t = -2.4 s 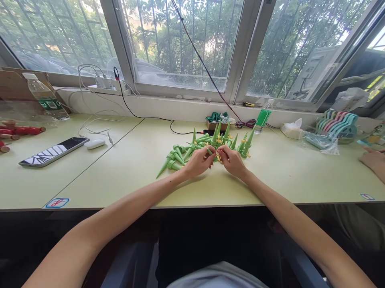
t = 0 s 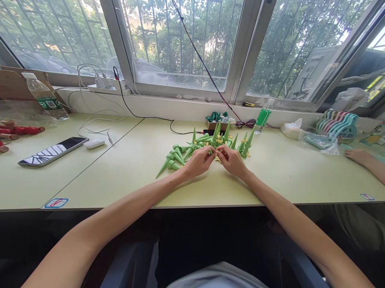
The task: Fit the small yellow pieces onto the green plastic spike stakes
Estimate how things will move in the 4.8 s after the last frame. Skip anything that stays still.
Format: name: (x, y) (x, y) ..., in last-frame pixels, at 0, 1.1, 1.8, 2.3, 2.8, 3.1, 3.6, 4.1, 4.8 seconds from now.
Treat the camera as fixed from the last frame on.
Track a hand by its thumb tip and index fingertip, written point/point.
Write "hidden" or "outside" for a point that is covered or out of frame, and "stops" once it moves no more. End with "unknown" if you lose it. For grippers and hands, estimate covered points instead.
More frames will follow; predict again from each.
right hand: (217, 152)/(217, 153) (216, 156)/(216, 154) (215, 156)/(217, 156) (215, 157)/(216, 157) (215, 157)/(217, 159) (215, 157)/(219, 161) stops

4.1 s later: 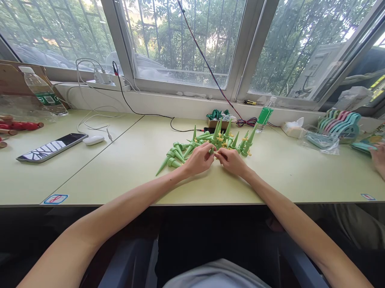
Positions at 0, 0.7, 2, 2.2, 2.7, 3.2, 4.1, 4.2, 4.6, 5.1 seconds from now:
green plastic spike stake: (211, 151) (212, 151) (214, 154) (214, 154) (215, 155) (216, 156) stops
left hand: (213, 155)/(216, 154) (211, 148)/(215, 151) (216, 148)/(214, 153) (216, 149)/(215, 153) (218, 150)/(215, 154) (218, 151)/(216, 155) stops

